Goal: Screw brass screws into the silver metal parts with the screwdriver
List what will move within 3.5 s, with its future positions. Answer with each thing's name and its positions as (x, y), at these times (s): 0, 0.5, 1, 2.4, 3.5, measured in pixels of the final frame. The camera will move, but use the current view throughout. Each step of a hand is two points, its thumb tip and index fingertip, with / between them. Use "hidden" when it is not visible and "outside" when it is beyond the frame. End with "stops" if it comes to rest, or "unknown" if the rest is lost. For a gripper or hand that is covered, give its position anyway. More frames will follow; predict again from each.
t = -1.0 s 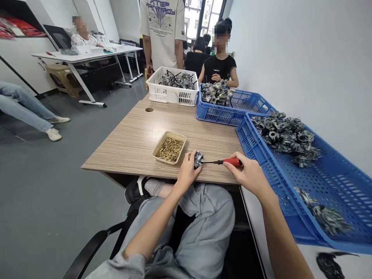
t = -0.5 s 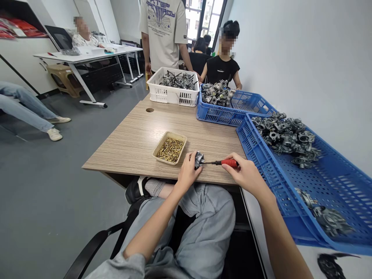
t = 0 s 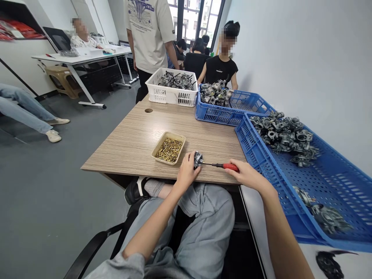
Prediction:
silver metal part: (198, 160) (197, 159) (197, 158) (196, 159) (201, 145)
right hand: (225, 170)/(230, 172) (223, 177)/(229, 179) (222, 171)/(226, 173) (214, 173)/(225, 177) (213, 163)/(219, 169)

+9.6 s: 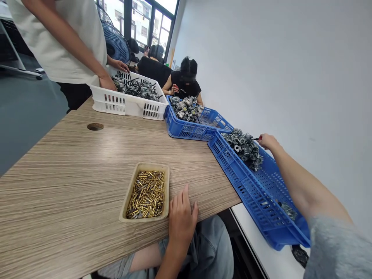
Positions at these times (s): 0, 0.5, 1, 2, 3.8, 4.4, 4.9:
red-handled screwdriver: (259, 139) (259, 151) (250, 154) (260, 152) hidden (213, 198) (214, 200)
silver metal part: hidden hidden hidden (249, 153) hidden (202, 179) (195, 171)
left hand: (192, 200)/(188, 185) (192, 200)/(189, 185) (192, 200)/(189, 185) (191, 200)/(188, 186) (192, 200)/(188, 186) (196, 187)/(182, 178) (199, 177)/(193, 166)
right hand: (258, 142)/(259, 141) (254, 153)/(257, 154) (241, 150)/(248, 154) (256, 144)/(256, 149) unknown

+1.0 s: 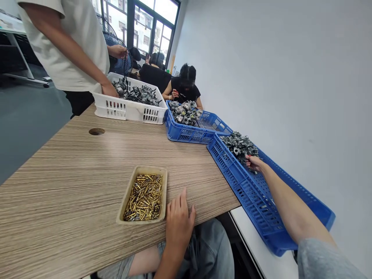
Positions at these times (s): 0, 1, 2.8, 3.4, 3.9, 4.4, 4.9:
red-handled screwdriver: (248, 157) (257, 155) hidden (210, 202) (211, 203) (227, 203) (222, 204)
silver metal part: hidden (247, 156) hidden (200, 182) (193, 175) (198, 173) (197, 193)
left hand: (189, 204)/(186, 189) (188, 204)/(186, 189) (189, 204)/(186, 190) (193, 190)/(180, 181) (196, 180)/(191, 169) (202, 179)/(195, 170) (200, 201)/(200, 186)
right hand: (239, 153)/(246, 157) (254, 147)/(254, 151) unknown

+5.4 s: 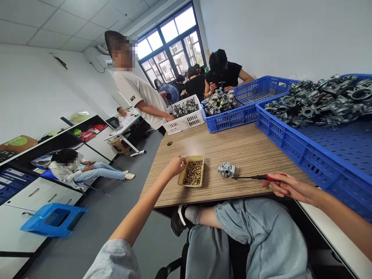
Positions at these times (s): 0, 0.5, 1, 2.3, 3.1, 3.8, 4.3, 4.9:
left hand: (183, 165)/(185, 165) (186, 165)/(188, 166) (186, 165)/(190, 165) (189, 166)/(190, 163) (187, 166)/(188, 168) (191, 167)/(192, 167) stops

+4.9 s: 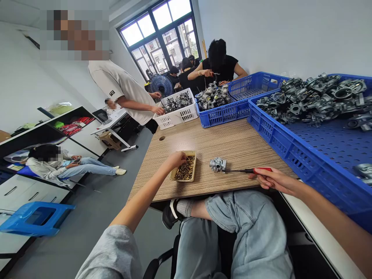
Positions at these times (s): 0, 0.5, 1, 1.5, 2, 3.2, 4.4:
left hand: (183, 161)/(185, 162) (182, 154)/(181, 156) (180, 155)/(184, 156) (180, 155)/(184, 155) (179, 156)/(183, 156) (179, 165)/(183, 166) (190, 163)/(192, 166)

